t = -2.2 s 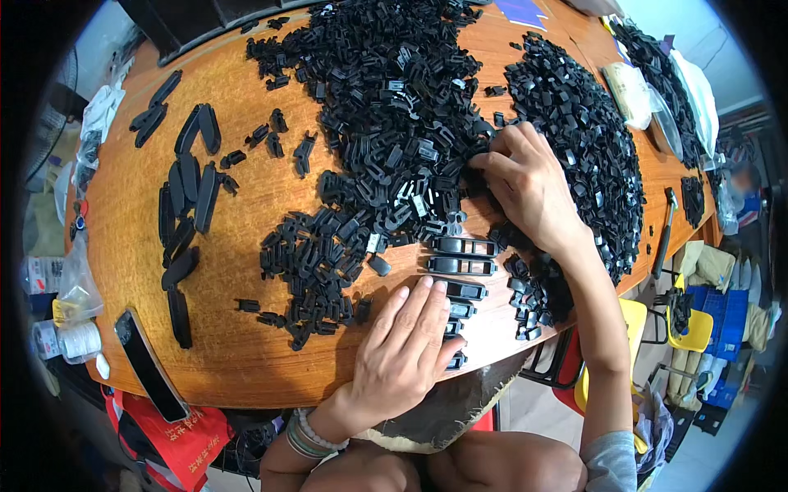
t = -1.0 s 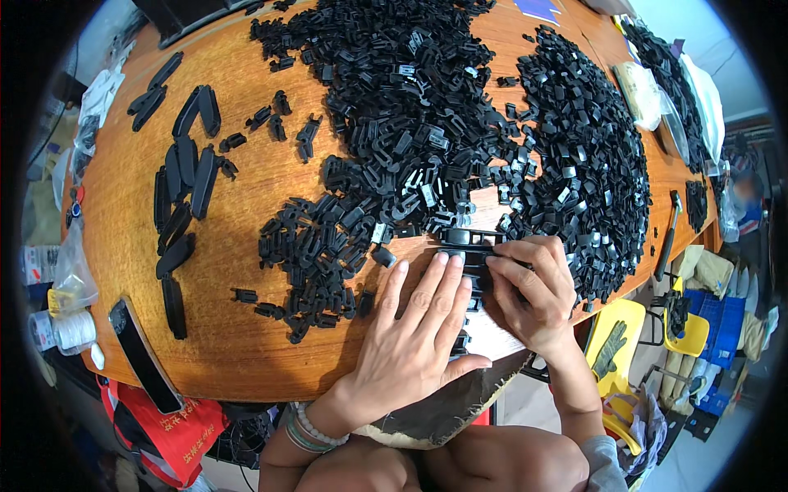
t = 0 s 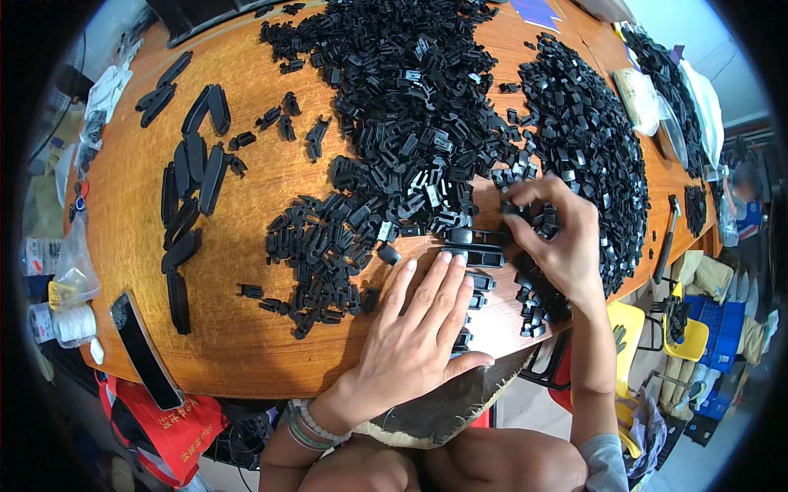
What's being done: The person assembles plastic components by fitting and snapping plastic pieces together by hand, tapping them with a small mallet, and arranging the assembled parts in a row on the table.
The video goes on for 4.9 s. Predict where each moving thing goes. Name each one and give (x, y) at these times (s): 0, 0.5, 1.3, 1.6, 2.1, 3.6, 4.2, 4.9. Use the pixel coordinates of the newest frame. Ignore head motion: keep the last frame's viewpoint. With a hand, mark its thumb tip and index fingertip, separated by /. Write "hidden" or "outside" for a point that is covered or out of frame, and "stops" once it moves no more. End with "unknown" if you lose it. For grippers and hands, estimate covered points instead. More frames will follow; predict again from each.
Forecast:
long black plastic shell: (180, 303) (180, 303) (180, 303) (182, 300) (436, 370) (456, 362) (459, 360) (456, 348)
right hand: (509, 221)/(521, 202) (506, 259)/(514, 243) (514, 251)/(508, 237) (536, 276)/(529, 265) (553, 369)/(503, 296) (581, 409)/(494, 405) (589, 404)/(499, 410) (578, 397)/(490, 399)

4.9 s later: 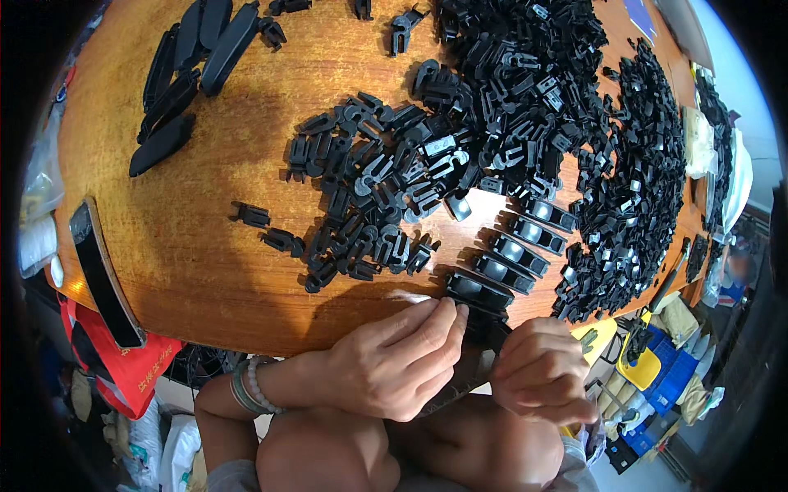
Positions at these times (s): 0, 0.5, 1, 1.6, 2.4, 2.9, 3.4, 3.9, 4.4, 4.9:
long black plastic shell: (489, 330) (494, 321) (521, 294) (555, 282) (565, 233) (561, 230) (559, 234) (552, 219) (547, 265) (502, 302)
assembled black plastic buckle: (547, 214) (547, 214) (547, 214) (547, 214) (547, 214) (547, 214) (547, 214) (547, 214) (521, 236) hidden
assembled black plastic buckle: (537, 235) (537, 235) (537, 235) (537, 235) (537, 235) (537, 235) (537, 235) (537, 235) (522, 265) hidden
assembled black plastic buckle: (520, 256) (520, 256) (520, 256) hidden hidden hidden hidden hidden (507, 282) hidden
left hand: (435, 361)/(443, 329) (458, 354)/(441, 347) (480, 349)/(475, 325) (524, 368)/(517, 307) (519, 349)/(512, 284) (521, 358)/(514, 285) (523, 354)/(518, 277) (513, 385)/(511, 312) (430, 411)/(388, 362) (425, 405)/(395, 365)
right hand: (610, 419)/(518, 397) (626, 398)/(534, 378) (635, 385)/(543, 364) (672, 325)/(586, 334) (687, 277)/(613, 289) (688, 282)/(603, 290) (684, 264)/(613, 287) (617, 215)/(573, 217) (590, 239)/(548, 243) (483, 366)/(477, 376)

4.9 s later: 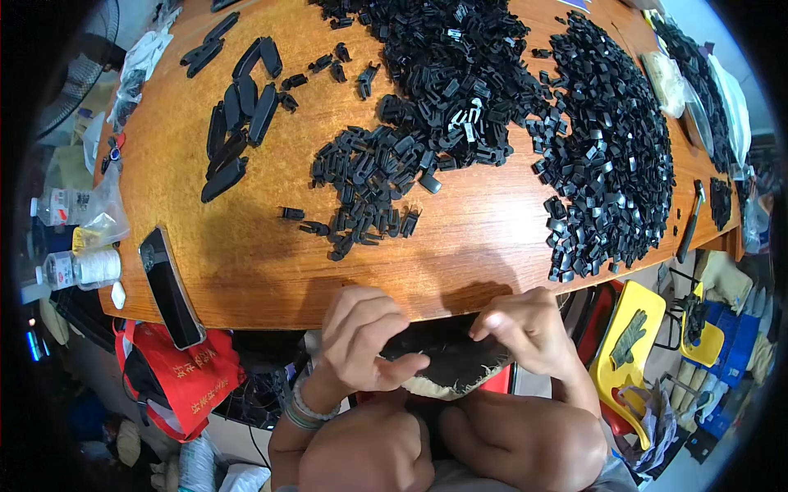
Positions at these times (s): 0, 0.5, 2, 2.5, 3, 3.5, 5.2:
long black plastic shell: (485, 255) (458, 293) (447, 269) (449, 282) (468, 279) (467, 278) (466, 231)
left hand: (437, 355)/(403, 317) (460, 317)/(462, 271) (485, 261)/(465, 241) (445, 237)/(474, 235) (470, 269)/(476, 233) (466, 261)/(471, 224) (268, 127)/(252, 109)
right hand: (483, 313)/(491, 337) (491, 233)/(481, 219) (474, 264)/(485, 250) (507, 254)/(513, 243) (498, 267)/(510, 249) (485, 277)/(493, 247) (458, 185)/(463, 172)

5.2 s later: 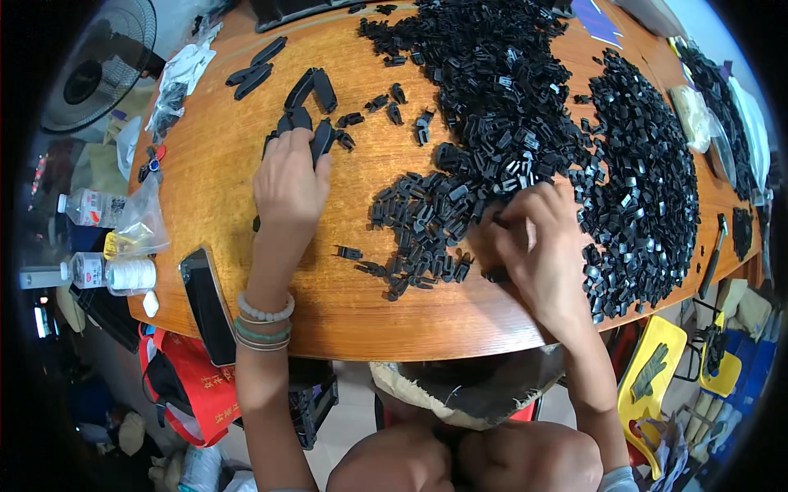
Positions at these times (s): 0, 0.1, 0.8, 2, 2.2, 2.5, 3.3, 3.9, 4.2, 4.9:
long black plastic shell: (321, 139) (321, 142) (508, 308) (512, 346) (514, 345) (510, 354) (531, 311) stops
left hand: (324, 158)/(308, 139) (321, 158)/(302, 144) (495, 325)/(502, 298) (505, 333)/(511, 286) (506, 337)/(514, 291) (498, 344)/(505, 306) (482, 242)/(487, 206) (375, 208)/(380, 196) (260, 191)/(255, 182) (281, 216)/(270, 205)
right hand: (508, 231)/(514, 220) (539, 233)/(550, 228) (541, 306)/(542, 284) (523, 355)/(514, 323) (522, 356)/(520, 324) (523, 352)/(526, 324) (549, 332)/(560, 307) (486, 224)/(476, 209) (453, 229)/(455, 221) (551, 294)/(547, 274)

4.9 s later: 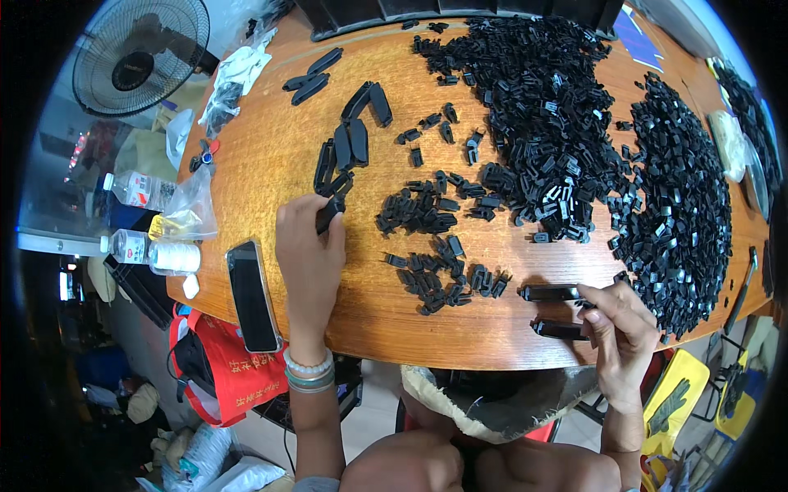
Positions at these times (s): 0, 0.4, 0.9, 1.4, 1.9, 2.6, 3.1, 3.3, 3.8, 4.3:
long black plastic shell: (327, 215) (493, 304) (513, 316) (538, 370) (532, 367) (555, 345) (560, 330) stops
left hand: (335, 218)/(325, 207) (493, 300)/(487, 268) (509, 320)/(503, 261) (536, 379)/(538, 295) (527, 372)/(528, 280) (478, 251)/(482, 228) (457, 216)/(455, 209) (424, 201)/(419, 200) (329, 183)/(319, 174) (342, 205)/(328, 191)
right hand: (580, 314)/(577, 294) (551, 336)/(555, 324) (555, 348)/(559, 336) (548, 358)/(557, 339) (544, 380)/(535, 350) (569, 369)/(578, 349) (560, 274)/(554, 255) (521, 236)/(508, 220) (504, 224)/(502, 212) (504, 220)/(495, 202)

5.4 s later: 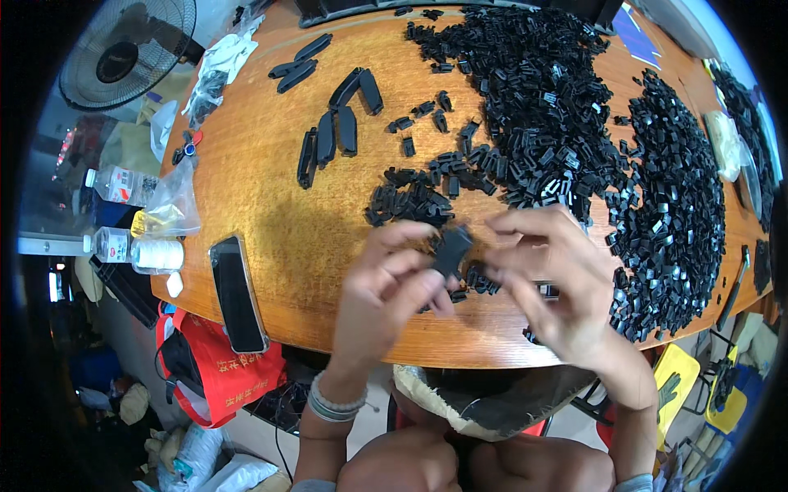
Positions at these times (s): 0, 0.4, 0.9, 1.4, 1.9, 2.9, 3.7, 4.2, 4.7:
long black plastic shell: (448, 256) (498, 345) (521, 351) (516, 351) (533, 378) (553, 332) hidden hidden hidden
long black plastic shell: (347, 130) (347, 130) (347, 130) (347, 130) (347, 130) (345, 129) (520, 317) (521, 341) (529, 363)
left hand: (425, 267)/(417, 232) (499, 377)/(514, 325) (514, 359)/(527, 328) (510, 356)/(521, 329) (504, 397)/(501, 404) (338, 128)/(327, 121) (508, 328)/(514, 272) (513, 358)/(527, 322) (514, 358)/(528, 324)
right hand: (500, 272)/(497, 256) (538, 355)/(540, 338) (544, 343)/(558, 329) (537, 363)/(540, 332) (560, 387)/(565, 363) (498, 196)/(498, 187) (553, 311)/(556, 292) (542, 337)/(541, 321) (541, 347)/(552, 334)

